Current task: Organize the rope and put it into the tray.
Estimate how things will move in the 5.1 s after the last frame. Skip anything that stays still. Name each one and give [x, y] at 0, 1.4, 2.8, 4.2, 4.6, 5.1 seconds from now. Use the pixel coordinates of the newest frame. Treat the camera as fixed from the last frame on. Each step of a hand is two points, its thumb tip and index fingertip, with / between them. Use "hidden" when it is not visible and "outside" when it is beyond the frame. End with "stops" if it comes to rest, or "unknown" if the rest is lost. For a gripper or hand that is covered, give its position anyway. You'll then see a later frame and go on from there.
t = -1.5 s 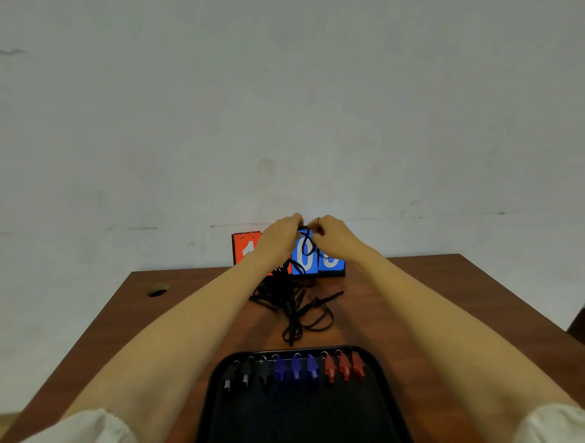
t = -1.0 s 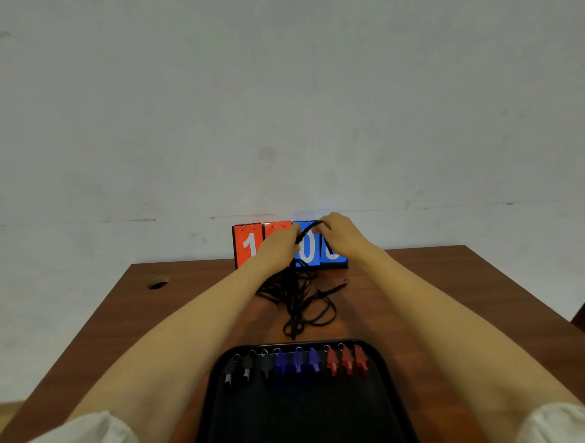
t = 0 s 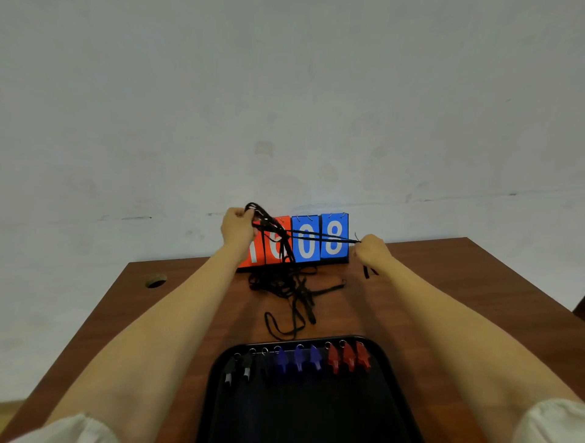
tangled bunch of black cords: [283, 272] [281, 282] [281, 283] [284, 303] [290, 313] [282, 303]
black lanyard cord: [315, 236] [308, 241] [311, 239] [323, 234] [325, 225] [330, 242]
left hand: [249, 210]/[246, 213] [269, 229]/[275, 222] [281, 246]/[279, 252] [280, 274]/[276, 253] [317, 269]/[308, 261] [286, 250]/[287, 235]
right hand: [362, 251]/[364, 253] [319, 228]/[310, 230] [342, 225]/[344, 223] [333, 204]/[327, 228] [341, 188]/[327, 209] [368, 214]/[355, 231]

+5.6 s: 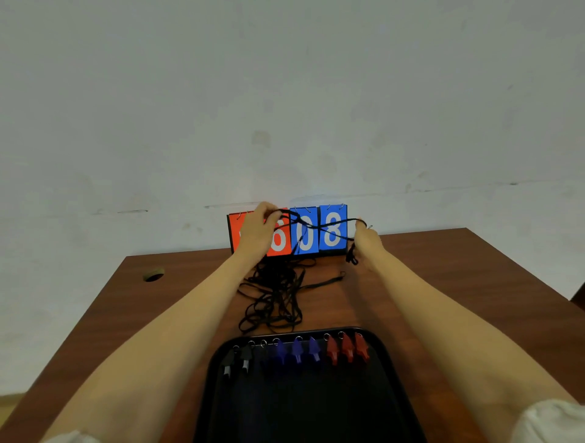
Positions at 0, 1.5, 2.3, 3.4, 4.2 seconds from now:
black lanyard cord: [322, 227] [315, 233] [341, 262] [314, 230] [301, 345]
left hand: [276, 211]/[280, 215] [274, 225]/[277, 228] [231, 230]/[238, 225] [282, 231]/[284, 242] [222, 354]/[219, 354]
right hand: [360, 223]/[351, 239] [323, 231]/[325, 222] [355, 238]/[357, 246] [351, 222]/[345, 208] [382, 331]/[380, 336]

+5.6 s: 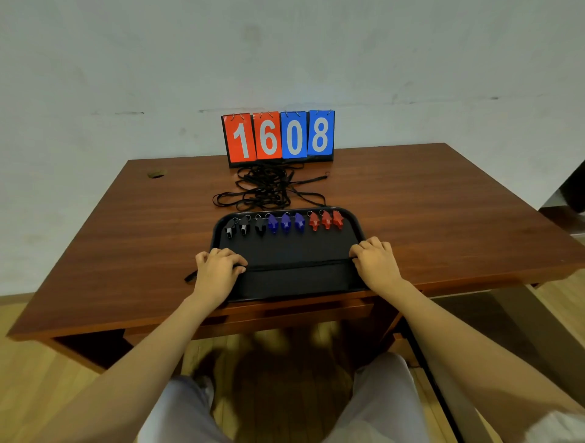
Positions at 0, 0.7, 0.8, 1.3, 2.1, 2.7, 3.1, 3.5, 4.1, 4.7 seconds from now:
tangled bunch of black cords: [265, 185] [265, 185] [265, 185] [265, 185] [258, 170] [258, 166] [260, 170] [255, 165] [255, 164] [261, 171]
black lanyard cord: [309, 195] [309, 195] [309, 195] [309, 192] [305, 173] [288, 66] [276, 78] [261, 93] [272, 67] [319, 95]
left hand: [243, 262]/[246, 260] [270, 242]/[268, 231] [277, 222]/[276, 214] [292, 185]/[296, 181] [294, 175]/[291, 163] [243, 77]/[244, 83] [215, 83]/[218, 88] [228, 62]/[228, 64] [249, 95]/[247, 91] [199, 129]/[203, 135]
right hand: [356, 255]/[351, 252] [331, 236]/[327, 224] [325, 216]/[322, 204] [319, 194]/[331, 196] [324, 153]/[318, 156] [354, 37]/[353, 42] [360, 55]/[358, 63] [307, 62]/[302, 58] [290, 51]/[287, 65] [345, 88]/[346, 104]

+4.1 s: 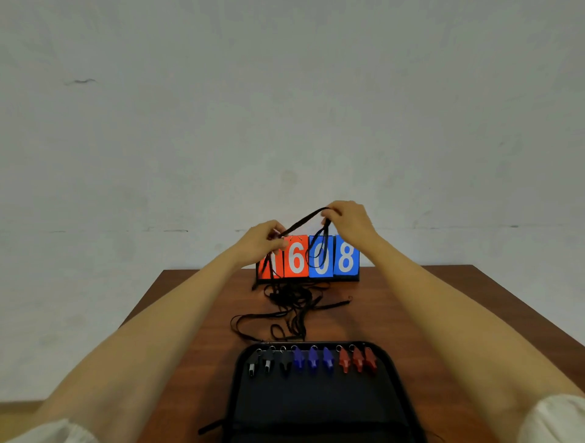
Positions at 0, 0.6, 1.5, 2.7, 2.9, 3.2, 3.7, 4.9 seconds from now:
black lanyard cord: [309, 217] [349, 235] [329, 271] [325, 420] [324, 422] [325, 422] [323, 425] [319, 427]
black lanyard cord: hidden hidden hidden [332, 317] [332, 317] [332, 317] [332, 317] [319, 305]
left hand: [288, 241]/[286, 237] [237, 261]/[240, 266] [311, 265]/[317, 267] [247, 406]/[250, 410] [244, 407]/[247, 414] [256, 415]/[256, 407] [250, 426]/[256, 422] [304, 316]/[306, 307]
right hand: [326, 208]/[322, 217] [374, 232]/[375, 244] [333, 273]/[333, 272] [411, 407]/[413, 414] [409, 410]/[411, 416] [404, 406]/[401, 401] [404, 426]/[393, 417] [344, 306]/[334, 295]

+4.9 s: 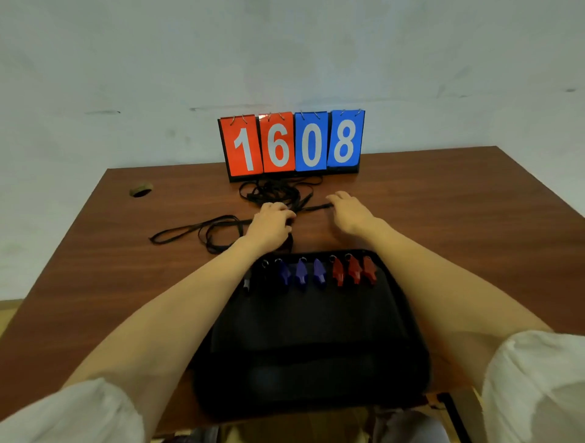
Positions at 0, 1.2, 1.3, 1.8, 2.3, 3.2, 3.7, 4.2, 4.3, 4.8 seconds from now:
black lanyard cord: [309, 209] [319, 125] [304, 105] [297, 113] [294, 202] [308, 334] [309, 339] [312, 342] [312, 343] [307, 344]
left hand: [289, 224]/[293, 212] [314, 132]/[312, 135] [294, 107]/[295, 113] [220, 122]/[221, 130] [187, 214]/[183, 223] [205, 328]/[206, 333] [208, 335]/[209, 335] [241, 360]/[242, 336] [239, 361]/[242, 340] [269, 342]/[267, 314]
right hand: [340, 210]/[328, 195] [358, 112]/[346, 112] [383, 92]/[364, 79] [404, 90]/[412, 96] [406, 188]/[407, 190] [415, 317]/[412, 328] [412, 327]/[405, 326] [388, 354]/[379, 330] [392, 352]/[381, 330] [358, 333]/[348, 308]

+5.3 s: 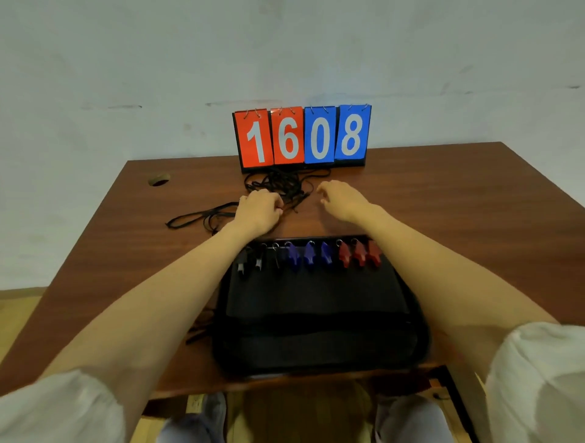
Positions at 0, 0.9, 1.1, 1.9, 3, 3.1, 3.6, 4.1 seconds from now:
black lanyard cord: hidden [306, 190] [311, 161] [311, 75] [316, 277] [317, 287] [318, 314] [318, 313]
left hand: [280, 206]/[281, 200] [306, 197]/[299, 179] [310, 171]/[311, 174] [205, 80]/[215, 79] [207, 279]/[216, 280] [210, 288]/[214, 291] [217, 308]/[221, 314] [243, 312]/[239, 292]
right hand: [323, 198]/[318, 189] [315, 184]/[319, 185] [321, 142]/[327, 146] [430, 54]/[418, 56] [424, 275]/[423, 279] [428, 285]/[425, 291] [430, 312]/[429, 317] [417, 302]/[412, 285]

